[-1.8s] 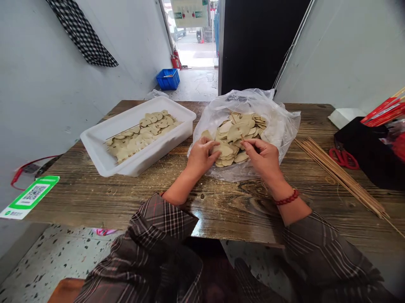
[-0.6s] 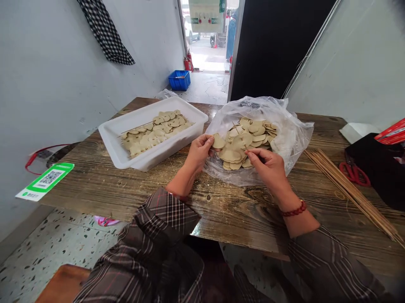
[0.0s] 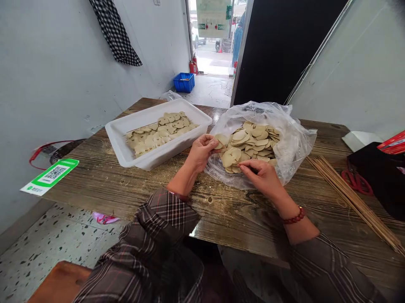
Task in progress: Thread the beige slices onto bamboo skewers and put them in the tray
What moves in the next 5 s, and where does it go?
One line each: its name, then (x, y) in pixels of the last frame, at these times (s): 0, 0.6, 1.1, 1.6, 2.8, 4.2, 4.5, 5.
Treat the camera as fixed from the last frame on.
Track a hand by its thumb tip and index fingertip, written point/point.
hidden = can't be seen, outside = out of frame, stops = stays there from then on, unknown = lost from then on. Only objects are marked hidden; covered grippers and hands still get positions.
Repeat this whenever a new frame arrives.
left hand: (220, 141)/(214, 140) (214, 139)/(211, 136) (218, 141)/(216, 139) (217, 141)/(214, 139) (218, 142)/(215, 141) (228, 146)/(229, 144) (222, 142)/(222, 140) (227, 144)/(228, 142)

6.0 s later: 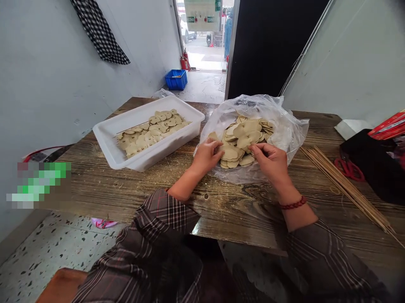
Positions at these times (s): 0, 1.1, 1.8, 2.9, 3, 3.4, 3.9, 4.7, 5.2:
bamboo skewer with beige slices: (246, 133) (232, 142) (226, 155) (225, 154) (225, 154) (224, 154) (224, 154) (225, 153) (225, 149)
beige slice: (246, 125) (231, 134) (221, 149) (221, 148) (221, 148) (220, 149) (220, 150) (221, 148) (223, 145)
beige slice: (213, 138) (209, 140) (201, 132) (206, 132) (206, 131) (204, 135) (204, 135) (209, 136) (214, 136)
left hand: (223, 152)/(224, 147) (209, 138)/(207, 137) (199, 132)/(197, 130) (208, 134)/(205, 134) (208, 134)/(206, 134) (202, 133)/(201, 133) (202, 134)/(200, 134) (207, 138)/(207, 133) (210, 135)/(207, 130)
right hand: (252, 147)/(248, 151) (243, 155)/(240, 158) (235, 165)/(233, 168) (235, 163)/(232, 167) (235, 163)/(232, 167) (235, 164)/(232, 168) (234, 164)/(231, 167) (234, 163)/(232, 167) (236, 161)/(233, 164)

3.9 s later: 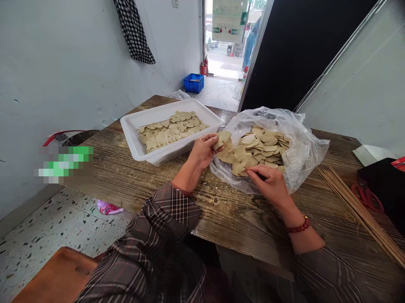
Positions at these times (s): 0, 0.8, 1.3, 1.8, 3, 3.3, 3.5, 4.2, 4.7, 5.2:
bamboo skewer with beige slices: (239, 161) (240, 159) (241, 155) (240, 156) (237, 155) (238, 155) (238, 155) (262, 139) stops
beige slice: (235, 156) (237, 154) (239, 151) (238, 152) (234, 150) (236, 152) (236, 152) (262, 137) stops
beige slice: (223, 139) (227, 141) (232, 142) (232, 142) (228, 139) (232, 141) (233, 142) (259, 129) stops
left hand: (220, 138)/(218, 137) (224, 142)/(224, 138) (228, 140)/(226, 135) (232, 144)/(230, 141) (232, 140)/(235, 138) (235, 142)/(236, 141) (237, 143)/(239, 143) (226, 152)/(230, 148) (230, 150)/(229, 151) (242, 155)/(243, 148)
right hand: (248, 172)/(244, 175) (249, 170)/(245, 175) (250, 169)/(246, 171) (249, 168)/(246, 172) (249, 170)/(245, 171) (248, 169)/(245, 171) (249, 169)/(245, 171) (271, 159)/(266, 157) stops

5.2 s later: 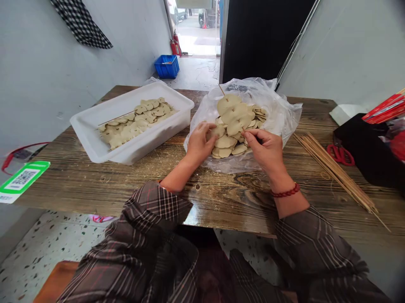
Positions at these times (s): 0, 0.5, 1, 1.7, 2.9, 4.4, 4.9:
bamboo skewer with beige slices: (234, 114) (234, 113) (233, 115) (212, 141) stops
beige slice: (234, 113) (234, 112) (233, 114) (210, 139) stops
beige slice: (228, 104) (229, 104) (227, 105) (201, 133) stops
beige slice: (218, 131) (209, 129) (209, 131) (184, 118) (182, 116) (186, 118) (185, 118)
left hand: (217, 137)/(218, 130) (224, 154)/(226, 156) (203, 128)/(201, 129) (181, 120)/(174, 120) (182, 118)/(175, 119) (182, 119)/(179, 120) (185, 119)/(179, 119)
right hand: (245, 133)/(241, 135) (246, 133)/(241, 135) (244, 136)/(240, 136) (229, 153)/(225, 155) stops

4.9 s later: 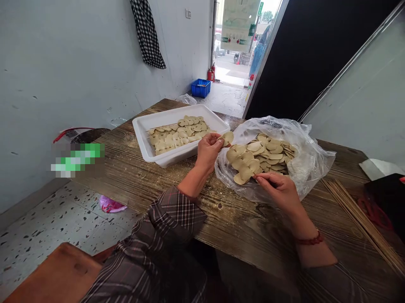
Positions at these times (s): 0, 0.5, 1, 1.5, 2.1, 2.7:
bamboo skewer with beige slices: (242, 162) (244, 160) (240, 161) (240, 160) (240, 162) (258, 141)
beige slice: (242, 160) (244, 159) (240, 161) (240, 160) (241, 160) (263, 143)
beige slice: (236, 152) (238, 151) (235, 152) (236, 152) (237, 153) (259, 135)
beige slice: (227, 139) (232, 140) (230, 141) (232, 144) (229, 147) (254, 127)
left hand: (226, 140)/(220, 138) (227, 138)/(227, 139) (231, 140)/(232, 140) (232, 143)/(234, 142) (237, 151)/(233, 144) (239, 152)/(237, 148)
right hand: (258, 179)/(253, 179) (259, 176)/(254, 176) (253, 180)/(248, 180) (254, 179)/(249, 178) (255, 180)/(251, 178) (274, 164)/(273, 161)

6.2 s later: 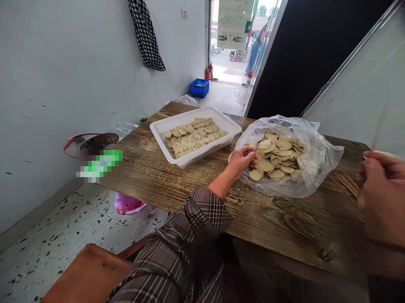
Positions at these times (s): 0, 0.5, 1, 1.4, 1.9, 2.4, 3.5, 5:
bare bamboo skewer: hidden (282, 151) (285, 152) (284, 151) (278, 151) (261, 156) stops
left hand: (257, 153)/(256, 152) (255, 157)/(256, 156) (255, 168)/(252, 168) (254, 174)/(251, 171) (265, 160)/(256, 159) (251, 148)/(248, 145) (255, 147)/(250, 148) (256, 148)/(251, 147)

